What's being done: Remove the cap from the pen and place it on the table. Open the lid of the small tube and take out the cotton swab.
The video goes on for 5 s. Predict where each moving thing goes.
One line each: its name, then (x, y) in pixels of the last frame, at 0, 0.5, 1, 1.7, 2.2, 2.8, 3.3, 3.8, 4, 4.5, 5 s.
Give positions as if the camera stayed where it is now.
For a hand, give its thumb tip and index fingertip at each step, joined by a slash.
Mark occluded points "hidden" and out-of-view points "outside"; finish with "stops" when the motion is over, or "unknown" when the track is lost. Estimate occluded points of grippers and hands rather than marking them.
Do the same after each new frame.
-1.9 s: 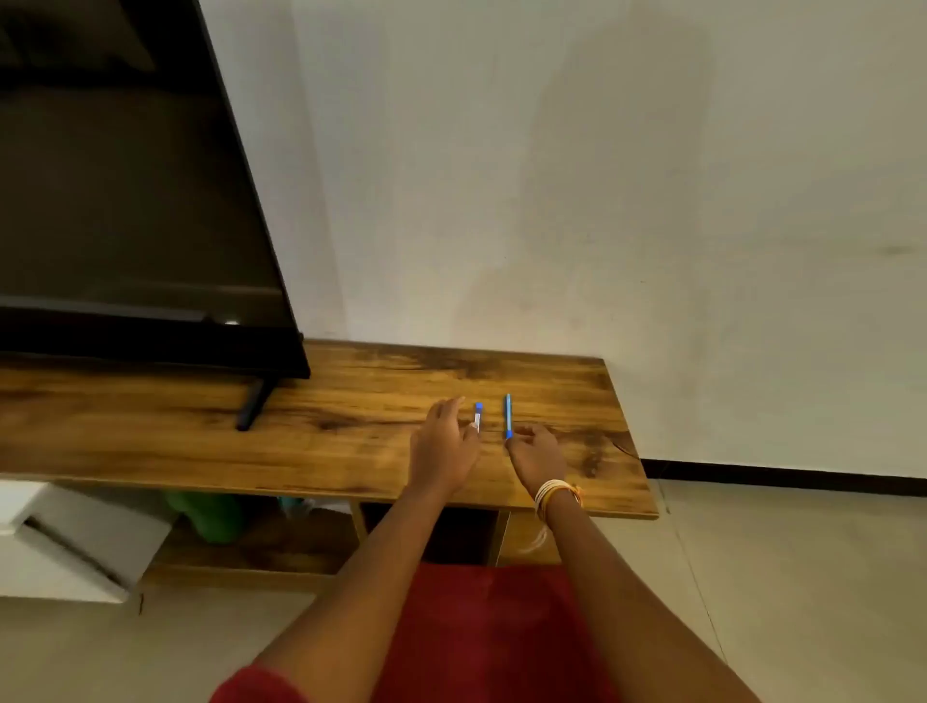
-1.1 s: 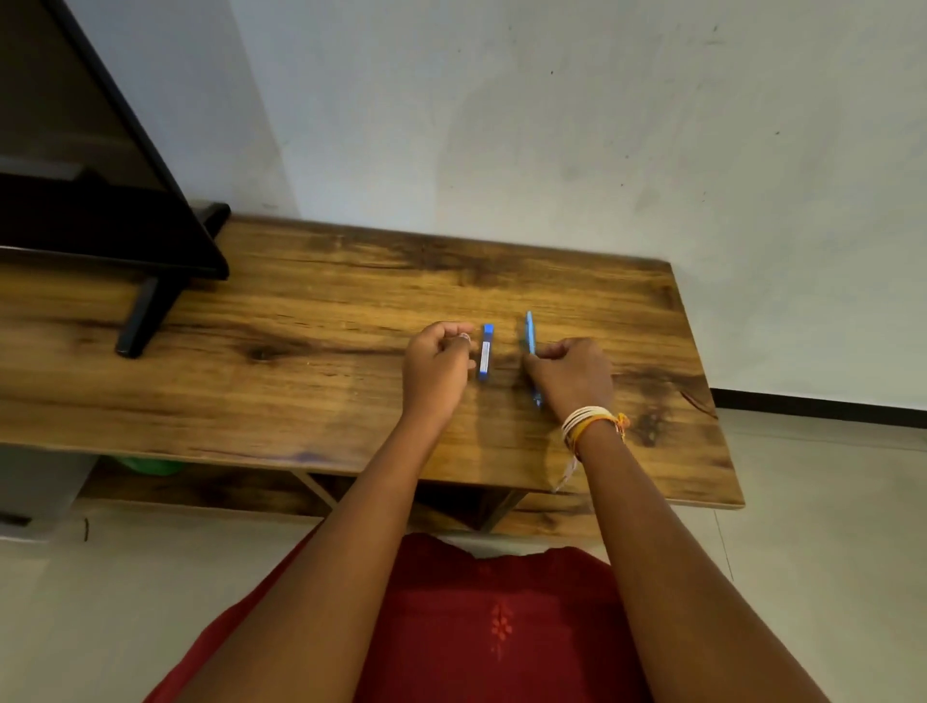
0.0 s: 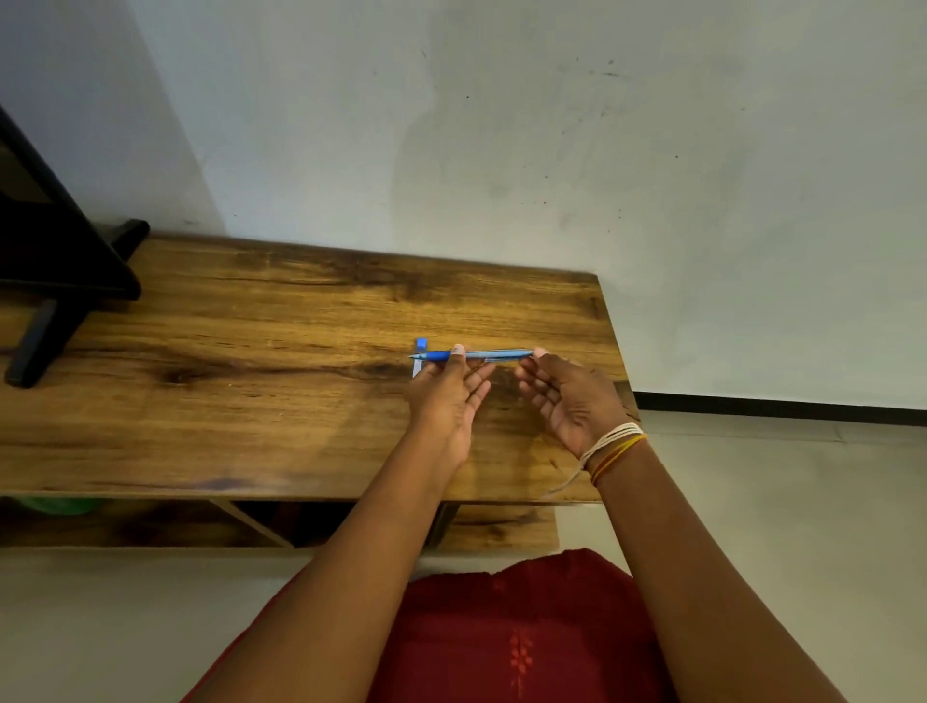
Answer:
blue mechanical pencil: (472, 355) (505, 370) (489, 374) (478, 365) (471, 367) (492, 372) (489, 379) (528, 354) (530, 359) (513, 357) (513, 357)
tiny white pencil eraser: hidden hidden (543, 389) (534, 377) (563, 379) (593, 380) stops
left hand: (465, 349)/(473, 347) (515, 361)/(527, 361) (502, 366)/(508, 366) (490, 359)/(498, 360) (480, 359)/(491, 359) (507, 367)/(511, 371) (504, 376)/(503, 374) (507, 370)/(507, 368) (492, 366)/(493, 363) (397, 344)/(404, 345) (380, 351)/(383, 352)
right hand: (533, 352)/(526, 354) (567, 377)/(553, 376) (582, 372)/(583, 371) (536, 376)/(536, 376) (535, 373)/(528, 373) (598, 373)/(598, 370) (606, 368)/(606, 363) (544, 377)/(549, 372) (541, 383)/(551, 378) (467, 359)/(463, 364) (415, 385)/(426, 322)

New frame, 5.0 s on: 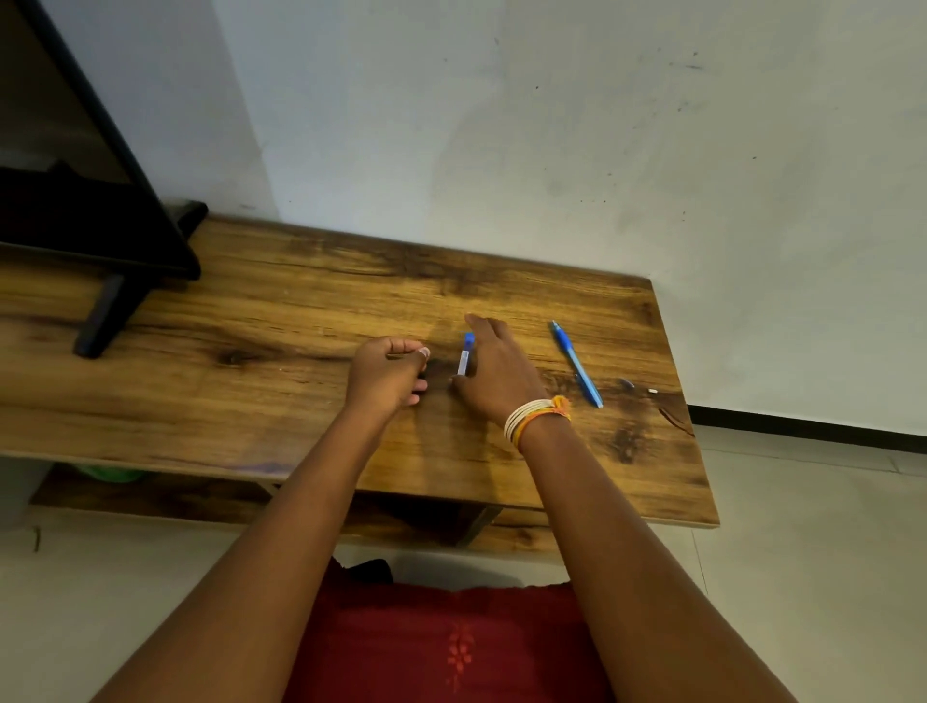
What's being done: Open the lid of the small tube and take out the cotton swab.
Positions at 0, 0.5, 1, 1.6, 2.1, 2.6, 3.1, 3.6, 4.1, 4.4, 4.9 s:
small lead refill tube: (463, 361) (450, 385) (428, 340) (409, 335) (393, 341) (373, 343) (370, 341) (406, 340) (441, 343) (427, 333) (416, 329)
small blue tube lid: (469, 338) (473, 356) hidden hidden hidden (449, 327) (441, 316) stops
left hand: (423, 342)/(424, 343) (407, 340)/(411, 344) (429, 335)/(426, 336) (421, 319)/(431, 330) (403, 324)/(420, 334) (379, 327)/(405, 340) (386, 328)/(395, 337) (408, 329)/(413, 337) (444, 333)/(442, 335) (433, 321)/(427, 327) (422, 317)/(416, 319)
right hand: (455, 379)/(469, 315) (433, 377)/(446, 360) (446, 329)/(447, 328) (442, 330)/(440, 335) (443, 332)/(443, 339) (455, 319)/(454, 321) (451, 308)/(456, 315) (465, 328)/(455, 337) (470, 332)/(466, 329) (456, 334)/(451, 333) (446, 343)/(436, 343)

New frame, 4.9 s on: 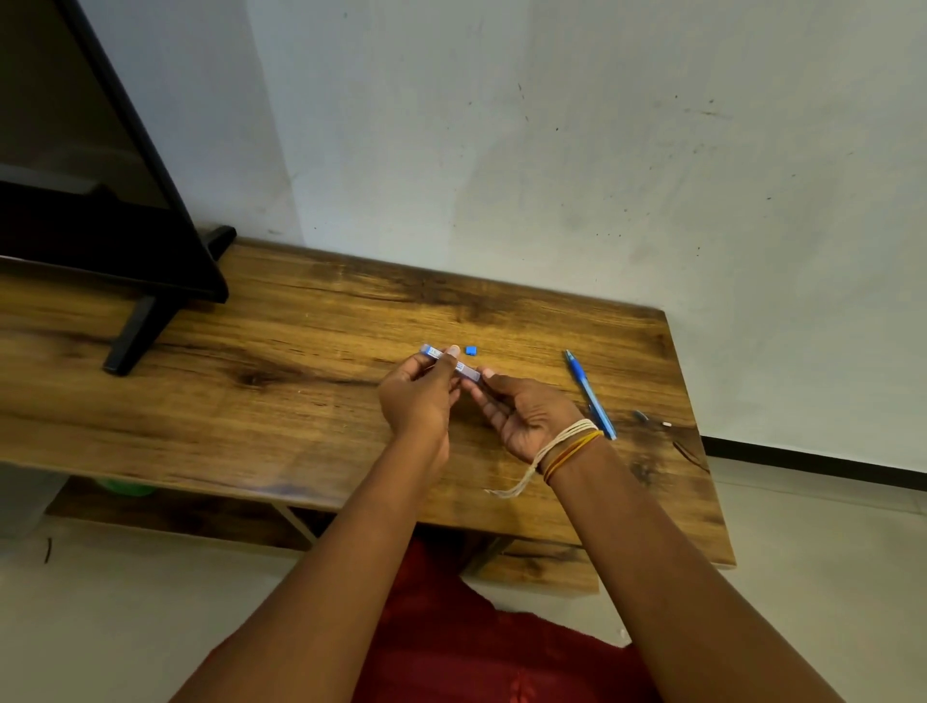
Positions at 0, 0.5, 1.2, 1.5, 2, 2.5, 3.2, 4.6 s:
small lead refill tube: (450, 362) (446, 365) (441, 361) (442, 364) (450, 365) (449, 365) (468, 363) (484, 411)
thin pencil lead: hidden hidden hidden hidden (490, 351) (491, 351) (517, 344) hidden
left hand: (455, 350)/(449, 351) (450, 351)/(446, 357) (446, 348)/(441, 355) (447, 351)/(443, 359) (454, 353)/(463, 364) (454, 353)/(464, 366) (474, 367)/(479, 375) (456, 392)/(461, 401)
right hand: (478, 376)/(468, 376) (472, 375)/(466, 376) (468, 379)/(463, 383) (475, 371)/(471, 377) (511, 339)/(506, 350) (507, 337)/(507, 346) (527, 355)/(513, 352) (516, 369)/(502, 366)

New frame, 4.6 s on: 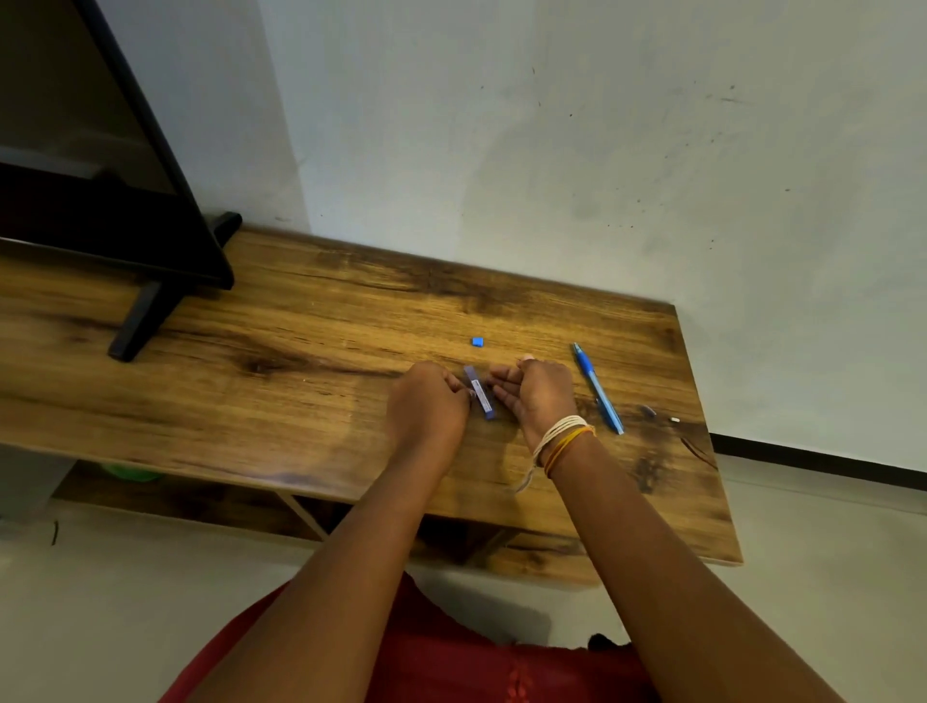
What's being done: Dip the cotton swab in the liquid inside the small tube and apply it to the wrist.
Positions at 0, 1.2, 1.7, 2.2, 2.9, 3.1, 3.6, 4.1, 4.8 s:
blue mechanical pencil: (598, 388) (603, 391) (574, 365) (514, 315) (495, 314) (498, 316) (496, 320) (513, 322) (540, 337)
left hand: (462, 384)/(467, 393) (616, 392)/(593, 397) (580, 365)/(572, 383) (523, 308)/(529, 319) (504, 307)/(511, 318) (508, 309)/(514, 320) (504, 312)/(512, 323) (522, 315)/(531, 323) (564, 332)/(568, 337)
right hand: (523, 362)/(508, 359) (670, 400)/(646, 408) (635, 371)/(615, 373) (593, 296)/(589, 302) (564, 300)/(567, 300) (562, 301)/(564, 301) (560, 301)/(564, 303) (570, 309)/(571, 310) (628, 316)/(618, 325)

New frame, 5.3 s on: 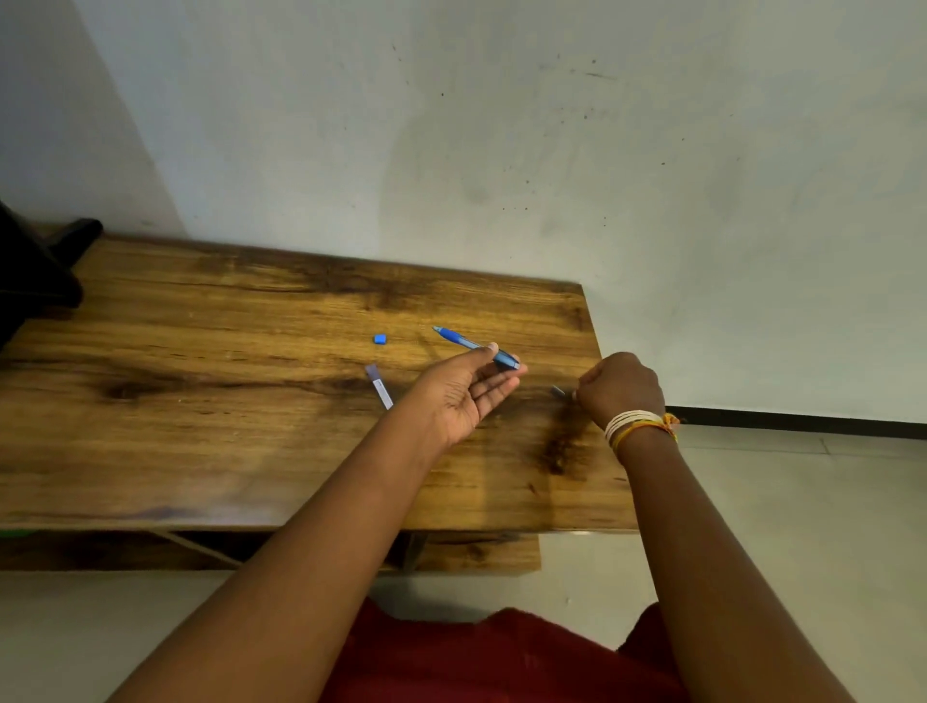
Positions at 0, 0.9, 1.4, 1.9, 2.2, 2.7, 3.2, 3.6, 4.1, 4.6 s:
blue mechanical pencil: (477, 348) (453, 327) (459, 327) (457, 327) (456, 330) (462, 337) (471, 346) (460, 336) (422, 322) (412, 318)
translucent pencil end cap: (559, 390) hidden hidden hidden hidden hidden (557, 389) (540, 366) (500, 332) (480, 327)
tiny white pencil eraser: hidden (509, 343) (508, 339) (508, 338) (509, 339) (513, 348) (523, 363) (512, 351) (480, 325) (470, 324)
left hand: (503, 351)/(511, 359) (480, 324)/(482, 331) (488, 324)/(490, 332) (487, 326)/(489, 332) (491, 333)/(491, 335) (493, 338)/(496, 342) (501, 350)/(505, 352) (491, 337)/(493, 340) (457, 317)/(459, 324) (448, 315)/(451, 321)
right hand: (579, 385)/(587, 385) (514, 346)/(509, 337) (515, 341)/(511, 336) (515, 337)/(512, 334) (512, 339)/(509, 336) (544, 346)/(543, 341) (554, 380)/(561, 379) (539, 361)/(542, 356) (501, 330)/(500, 322) (485, 335)/(490, 314)

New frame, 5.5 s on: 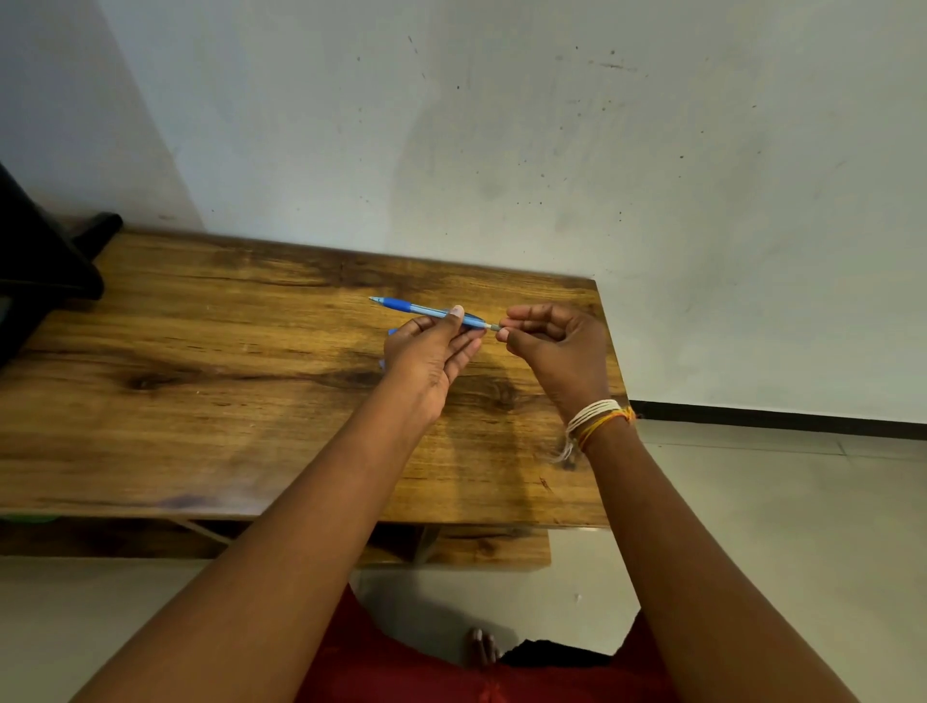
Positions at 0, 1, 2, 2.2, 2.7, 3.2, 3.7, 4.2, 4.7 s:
blue mechanical pencil: (430, 312) (437, 312) (496, 323) (509, 324) (536, 327) (538, 336) stops
translucent pencil end cap: (495, 328) (498, 315) (547, 317) (560, 312) (593, 299) (599, 296) (605, 297) (603, 296) (609, 291)
left hand: (463, 313)/(462, 315) (471, 308)/(466, 311) (497, 322)/(492, 325) (502, 337)/(496, 331) (484, 368)/(494, 362) (449, 354)/(487, 376) stops
right hand: (500, 333)/(509, 313) (493, 343)/(495, 321) (551, 300)/(518, 296) (561, 295)/(542, 301) (614, 285)/(572, 301) (593, 280)/(585, 323) (598, 283)/(590, 323) (599, 281)/(588, 321) (610, 279)/(588, 322)

